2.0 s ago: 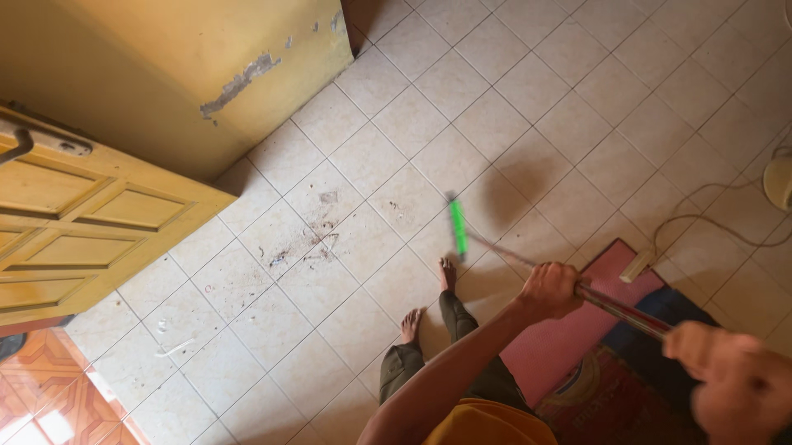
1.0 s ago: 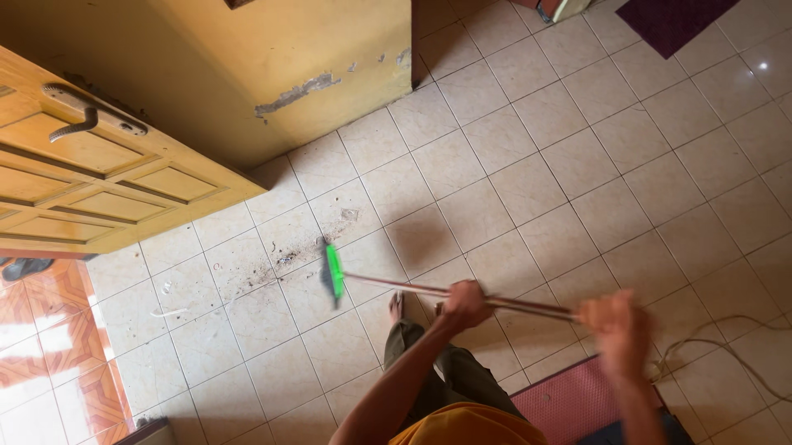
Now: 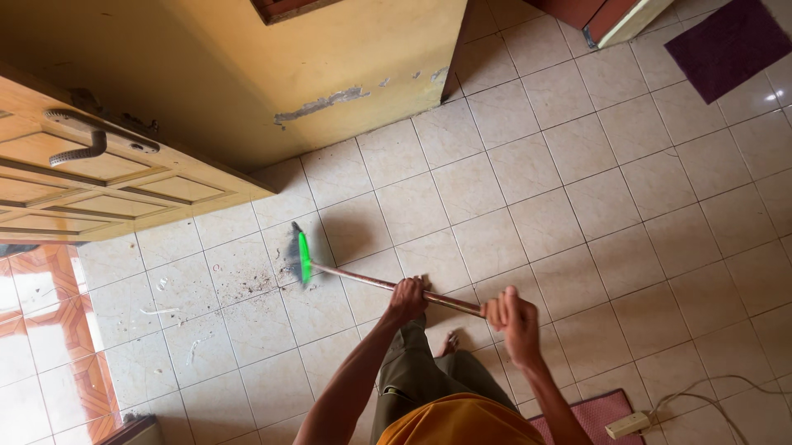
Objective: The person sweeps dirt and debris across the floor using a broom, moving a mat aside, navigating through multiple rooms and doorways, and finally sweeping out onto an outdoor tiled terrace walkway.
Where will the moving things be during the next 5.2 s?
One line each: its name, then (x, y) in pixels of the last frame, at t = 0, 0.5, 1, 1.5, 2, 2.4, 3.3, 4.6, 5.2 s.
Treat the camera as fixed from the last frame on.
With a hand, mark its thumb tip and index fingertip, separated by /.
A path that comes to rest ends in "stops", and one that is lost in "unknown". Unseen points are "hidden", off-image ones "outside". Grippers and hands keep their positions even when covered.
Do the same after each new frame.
green broom with reddish handle: (369, 281) (508, 216) (443, 162) (387, 159) (377, 58) (234, 151) (134, 226) (110, 281) (32, 313)
pile of dirt and paper scraps: (262, 277) (264, 258) (264, 258) (259, 237) (237, 259) (237, 259) (207, 281) (166, 283) (166, 283)
left hand: (429, 286)/(421, 280) (577, 242)/(577, 241) (484, 189)/(485, 181) (447, 161)/(443, 168) (439, 67)/(431, 66) (308, 143)/(305, 149) (223, 197)/(226, 210) (142, 247)/(139, 251) (23, 267)/(50, 256)
right hand: (518, 291)/(513, 322) (755, 244)/(717, 290) (559, 123)/(558, 157) (545, 57)/(549, 88) outside/(462, 20) (276, 69)/(298, 97) (116, 185)/(141, 183) (21, 244)/(25, 216) outside

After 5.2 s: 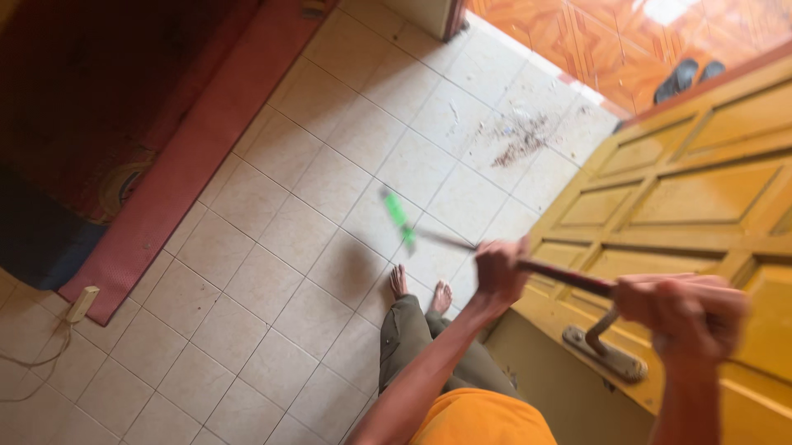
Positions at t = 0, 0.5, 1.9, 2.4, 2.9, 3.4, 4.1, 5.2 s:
green broom with reddish handle: (464, 245) (376, 206) (428, 21) outside outside outside outside outside
left hand: (526, 244)/(518, 260) (425, 212)/(425, 227) (473, 60)/(466, 82) outside/(495, 7) (459, 3)/(458, 3) outside outside outside
right hand: (664, 285)/(668, 328) (438, 216)/(450, 242) (449, 25)/(463, 48) outside outside outside outside outside

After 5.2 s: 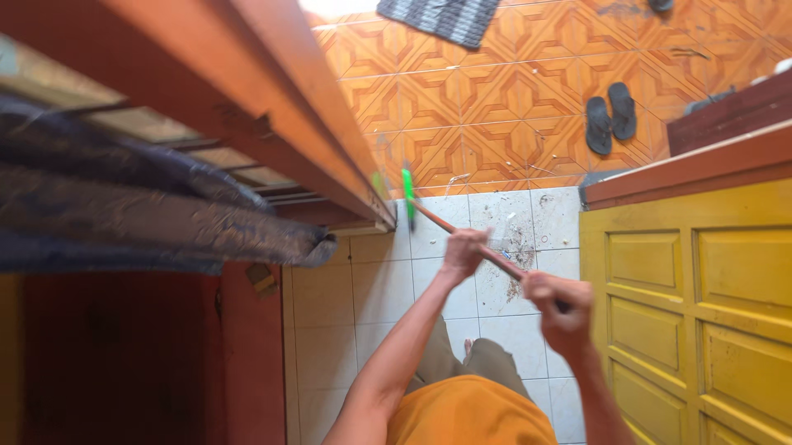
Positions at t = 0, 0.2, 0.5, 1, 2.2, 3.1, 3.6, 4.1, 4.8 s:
green broom with reddish handle: (439, 222) (441, 212) (515, 278) outside (506, 356) outside (610, 392) (618, 380) (716, 392)
pile of dirt and paper scraps: (512, 256) (512, 256) (512, 256) (512, 256) (512, 256) (512, 256) (655, 303) (645, 192) (410, 66)
left hand: (493, 237)/(486, 242) (487, 228)/(480, 240) (567, 314)/(544, 323) outside (488, 411)/(471, 401) outside (555, 419)/(558, 422) (574, 422)/(563, 415) (648, 421)/(650, 418)
right hand: (539, 278)/(542, 297) (551, 302)/(551, 322) outside outside outside outside outside outside outside

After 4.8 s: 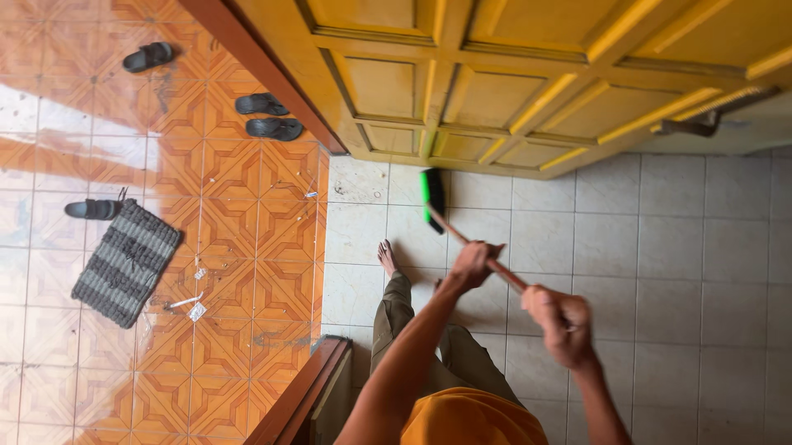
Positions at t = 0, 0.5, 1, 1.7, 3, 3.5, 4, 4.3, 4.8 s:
green broom with reddish handle: (457, 235) (313, 204) (242, 175) (206, 234) (27, 193) outside outside outside outside
left hand: (498, 258)/(497, 253) (390, 211)/(383, 230) (317, 180)/(315, 193) (288, 216)/(291, 237) (151, 184)/(160, 204) (96, 132)/(99, 154) (63, 35)/(70, 49) outside outside
right hand: (545, 294)/(553, 323) (432, 219)/(443, 254) (283, 196)/(295, 215) (249, 212)/(275, 236) outside outside outside outside outside

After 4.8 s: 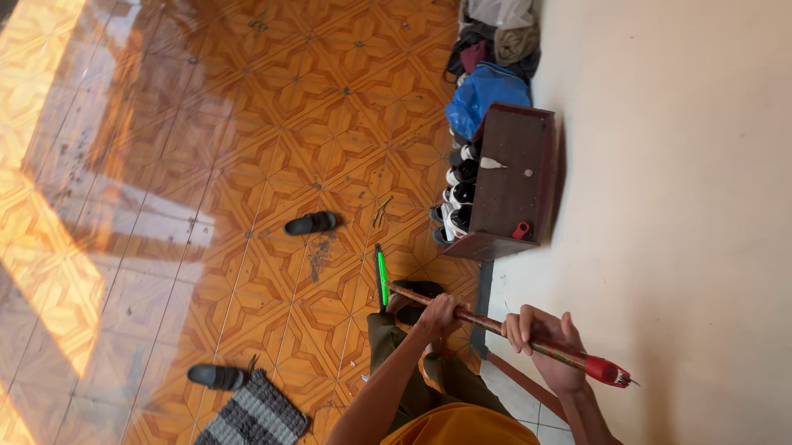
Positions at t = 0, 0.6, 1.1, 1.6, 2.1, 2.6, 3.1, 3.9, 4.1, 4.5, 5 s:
green broom with reddish handle: (418, 298) (447, 255) (499, 280) (555, 328) (564, 401) (568, 403) (588, 346) (598, 345) (599, 330) (594, 303) (573, 281)
left hand: (460, 319)/(459, 317) (479, 304)/(476, 302) (511, 342)/(500, 329) (538, 387)/(540, 376) (530, 415)/(533, 404) (534, 418)/(538, 409) (566, 399)/(565, 388) (587, 355)/(565, 356) (586, 346)/(569, 347) (591, 322)/(569, 324) (561, 306)/(559, 306)
right hand: (574, 313)/(530, 345) (625, 335)/(550, 326) (633, 432)/(566, 377) outside outside outside outside/(627, 442) (725, 444)/(641, 392) (739, 425)/(645, 370) (733, 382)/(638, 333) (725, 310)/(642, 287)

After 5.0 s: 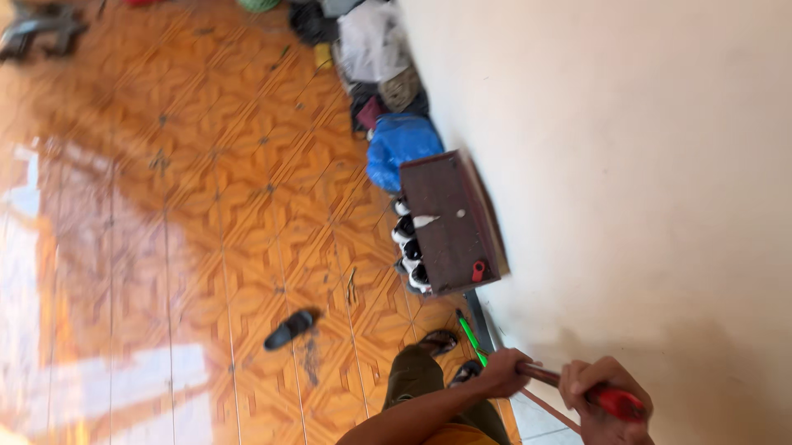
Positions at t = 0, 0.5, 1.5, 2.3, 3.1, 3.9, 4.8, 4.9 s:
green broom with reddish handle: (526, 368) (388, 364) (173, 142) outside outside outside outside outside
crumpled black plastic bag: (311, 22) (311, 22) (311, 22) (311, 22) (311, 22) (311, 22) outside outside
left hand: (532, 371)/(531, 370) (444, 341)/(426, 358) (234, 148)/(238, 165) outside outside outside outside outside
right hand: (649, 427)/(578, 393) (523, 374)/(472, 364) (167, 93)/(206, 117) outside outside outside outside outside

